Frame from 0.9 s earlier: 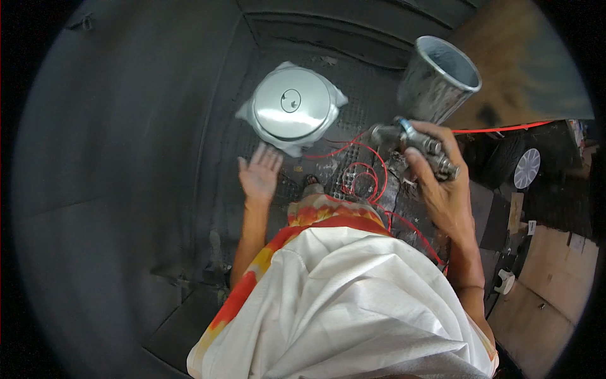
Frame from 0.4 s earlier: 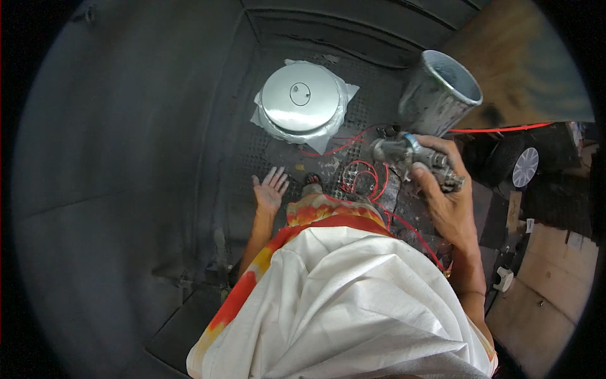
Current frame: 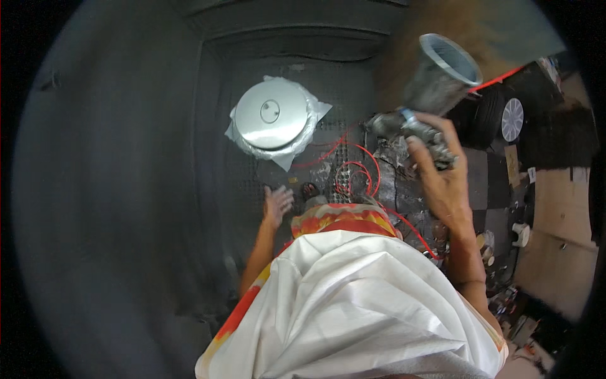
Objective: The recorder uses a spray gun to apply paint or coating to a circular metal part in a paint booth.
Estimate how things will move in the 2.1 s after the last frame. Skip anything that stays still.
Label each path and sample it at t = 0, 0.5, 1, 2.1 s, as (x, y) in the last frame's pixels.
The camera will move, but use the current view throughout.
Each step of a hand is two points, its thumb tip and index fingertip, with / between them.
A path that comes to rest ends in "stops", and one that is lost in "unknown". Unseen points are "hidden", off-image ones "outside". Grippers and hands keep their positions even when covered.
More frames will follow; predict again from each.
metal spray gun with paint cup: (426, 109) (435, 148) (489, 220) (443, 260)
left hand: (266, 185)/(284, 187) (331, 186)/(334, 193) (453, 241)/(454, 231) (443, 251)/(437, 241)
right hand: (410, 143)/(414, 121) (418, 182)/(425, 157) (474, 242)/(494, 235) (386, 265)/(384, 265)

